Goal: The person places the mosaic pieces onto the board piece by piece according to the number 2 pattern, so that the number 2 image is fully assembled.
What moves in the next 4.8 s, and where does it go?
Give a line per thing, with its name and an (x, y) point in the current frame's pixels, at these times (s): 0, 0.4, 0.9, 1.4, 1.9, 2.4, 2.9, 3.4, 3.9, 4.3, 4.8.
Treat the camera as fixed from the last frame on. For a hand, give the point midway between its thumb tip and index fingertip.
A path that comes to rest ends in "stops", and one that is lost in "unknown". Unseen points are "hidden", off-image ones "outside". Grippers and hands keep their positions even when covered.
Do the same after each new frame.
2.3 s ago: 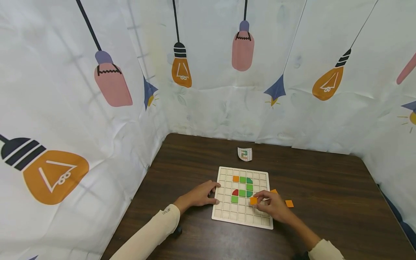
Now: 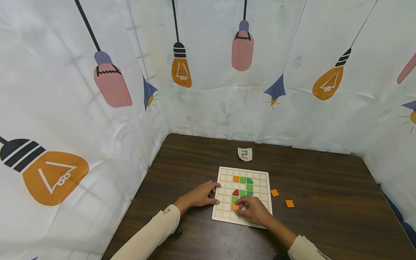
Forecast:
orange square mosaic tile: (290, 204) (290, 204) (290, 204) (290, 203) (290, 203) (290, 203) (290, 202) (288, 201) (282, 200) (274, 201) (264, 200)
right hand: (229, 212) (236, 209) (264, 208) (281, 205) (285, 206) (285, 206) (285, 204) (283, 203) (276, 203) (269, 205) (258, 204)

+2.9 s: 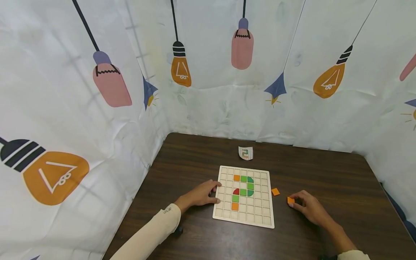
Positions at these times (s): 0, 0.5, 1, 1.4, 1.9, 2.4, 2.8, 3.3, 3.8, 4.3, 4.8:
orange square mosaic tile: (291, 201) (288, 200) (282, 199) (275, 200) (265, 199) (253, 201) (247, 203) (243, 204) stops
right hand: (286, 203) (284, 202) (277, 202) (270, 204) (259, 203) (247, 205) (240, 206) (236, 208) stops

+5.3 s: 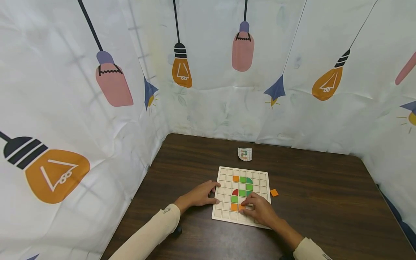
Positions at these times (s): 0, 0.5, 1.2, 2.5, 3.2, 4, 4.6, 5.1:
orange square mosaic tile: (274, 193) (274, 193) (274, 193) (275, 192) (277, 191) (273, 192) (263, 197) (257, 203)
right hand: (235, 212) (241, 208) (268, 196) (270, 195) (273, 195) (270, 196) (261, 201) (254, 207)

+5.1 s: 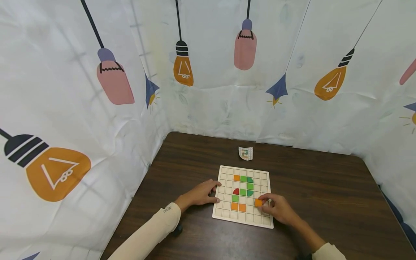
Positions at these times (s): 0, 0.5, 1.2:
orange square mosaic tile: (258, 203) (253, 207) (250, 208)
right hand: (255, 207) (247, 211) (245, 213)

